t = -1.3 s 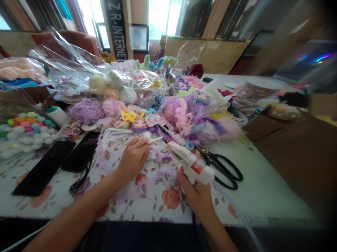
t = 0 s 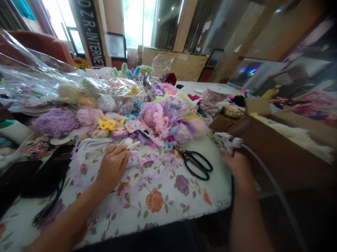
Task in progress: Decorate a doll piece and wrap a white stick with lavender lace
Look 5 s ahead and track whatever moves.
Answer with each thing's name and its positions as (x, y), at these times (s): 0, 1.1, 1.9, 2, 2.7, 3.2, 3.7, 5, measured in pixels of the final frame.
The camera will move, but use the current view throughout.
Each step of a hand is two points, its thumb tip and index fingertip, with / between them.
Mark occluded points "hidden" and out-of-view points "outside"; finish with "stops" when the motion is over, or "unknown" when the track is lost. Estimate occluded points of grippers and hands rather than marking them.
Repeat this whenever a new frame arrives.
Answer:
white hot glue gun: (229, 142) (222, 145) stops
white stick: (133, 145) (138, 138) (141, 150) (140, 151) (142, 146) (142, 147) (142, 146) (148, 145)
lavender lace strand: (142, 177) (142, 177) (131, 160) (130, 159) (132, 160) (133, 160) (133, 159) (133, 155)
left hand: (129, 154)/(132, 154) (128, 155)/(132, 157) (129, 154)/(129, 161) (129, 153)/(132, 158) (131, 156)/(136, 154) (131, 156)/(131, 159) (131, 156)/(132, 158) (132, 154)/(132, 155)
right hand: (221, 150)/(224, 156) (147, 141)/(147, 147) (139, 152)/(138, 152) (137, 154)/(135, 153) (138, 149)/(143, 152) (137, 149)/(143, 151) (137, 148)/(142, 151) (140, 144)/(147, 147)

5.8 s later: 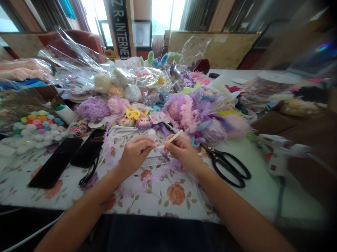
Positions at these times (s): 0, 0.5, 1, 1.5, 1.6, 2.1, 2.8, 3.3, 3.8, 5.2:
white stick: (174, 137) (173, 138) (173, 139) (171, 140) (172, 140) (170, 141) (179, 139) (178, 139) (181, 148) (180, 154)
left hand: (155, 145)/(156, 148) (154, 147)/(159, 150) (150, 147)/(157, 144) (153, 150)/(153, 152) (154, 150)/(154, 151) (155, 148)/(155, 149) (156, 148)/(162, 147) (158, 149)/(161, 148) (151, 136)/(155, 136) (154, 141)/(155, 142)
right hand: (164, 141)/(167, 144) (164, 143)/(167, 148) (164, 143)/(167, 147) (164, 146)/(165, 148) (164, 146)/(166, 148) (163, 146)/(165, 150) (165, 137)/(172, 142) (168, 137)/(174, 142) (165, 144)/(169, 147) (165, 147)/(167, 151)

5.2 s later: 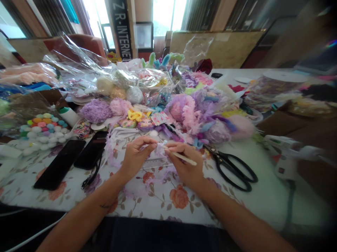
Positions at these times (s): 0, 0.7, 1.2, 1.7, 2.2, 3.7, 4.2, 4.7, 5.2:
white stick: (182, 157) (178, 147) (176, 147) (181, 146) (177, 165) (179, 147) (178, 145) (179, 144) (176, 145)
left hand: (156, 143)/(157, 144) (159, 147)/(161, 144) (159, 146)/(158, 146) (161, 150)/(154, 129) (157, 144)/(157, 145) (158, 144)/(157, 145) (159, 147)/(157, 142) (159, 147)/(162, 145) (158, 148)/(161, 147)
right hand: (167, 150)/(169, 154) (166, 147)/(172, 149) (165, 148)/(172, 150) (167, 145)/(172, 148) (170, 156)/(164, 158) (166, 146)/(170, 148) stops

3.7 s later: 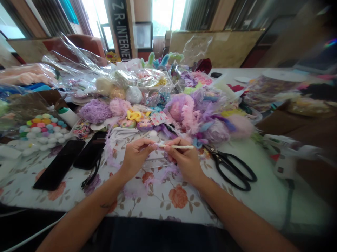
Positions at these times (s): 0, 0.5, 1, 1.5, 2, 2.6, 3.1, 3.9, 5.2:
white stick: (178, 147) (177, 145) (178, 144) (175, 144) (177, 143) (173, 140) (167, 136) (141, 120) (162, 132)
left hand: (157, 144)/(156, 145) (158, 147)/(157, 142) (158, 146)/(161, 145) (157, 148)/(160, 147) (157, 145)/(155, 136) (157, 144)/(158, 145) (153, 141)/(154, 143) (132, 128)/(130, 129) (146, 139)/(144, 139)
right hand: (165, 145)/(169, 148) (166, 144)/(170, 148) (167, 143)/(170, 148) (165, 145)/(170, 149) (166, 142)/(170, 147) (163, 145)/(165, 144) (164, 146)/(163, 152) (191, 156)/(199, 170) (174, 130)/(174, 130)

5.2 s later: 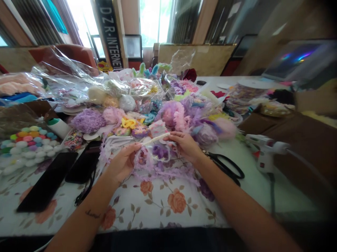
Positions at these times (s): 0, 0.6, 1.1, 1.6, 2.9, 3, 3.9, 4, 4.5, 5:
white stick: (157, 139) (152, 139) (127, 121) (151, 137) (155, 137) (155, 137) (154, 132) (146, 127) (151, 129) (153, 134)
lavender lace strand: (150, 160) (154, 162) (150, 156) (153, 164) (152, 163) (152, 163) (149, 158) (147, 157) (149, 159) (143, 150)
left hand: (142, 146)/(141, 147) (139, 147)/(138, 147) (123, 137)/(122, 135) (136, 145)/(136, 144) (140, 145)/(142, 144) (141, 145)/(142, 144) (140, 141)/(140, 143) (136, 138)/(134, 140) (139, 140)/(137, 142) (138, 139)/(138, 141)
right hand: (168, 136)/(168, 136) (194, 157)/(187, 154) (202, 137)/(201, 137) (206, 171)/(201, 161) (171, 161)/(168, 151) (173, 163)/(169, 156) (159, 142)/(155, 138) (171, 138)/(168, 141) (178, 141)/(170, 136) (149, 149)/(147, 146)

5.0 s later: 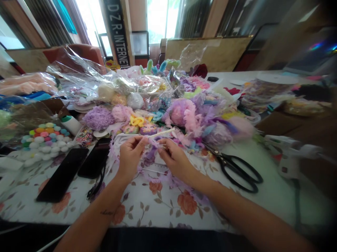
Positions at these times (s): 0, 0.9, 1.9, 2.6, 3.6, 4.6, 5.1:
white stick: (163, 133) (178, 164) (166, 135) (167, 137) (171, 148) (167, 143) (153, 130)
lavender lace strand: (153, 149) (171, 156) (154, 150) (157, 153) (156, 156) (157, 159) (157, 156)
left hand: (148, 138)/(147, 139) (161, 154)/(164, 158) (151, 140)/(149, 144) (154, 141)/(152, 146) (160, 150)/(156, 153) (156, 148)/(151, 151) (149, 141)/(147, 144)
right hand: (158, 148)/(156, 145) (175, 150)/(185, 156) (155, 159)/(155, 145) (163, 146)/(161, 146) (160, 153)/(163, 156) (158, 156)/(163, 159) (164, 144)/(165, 148)

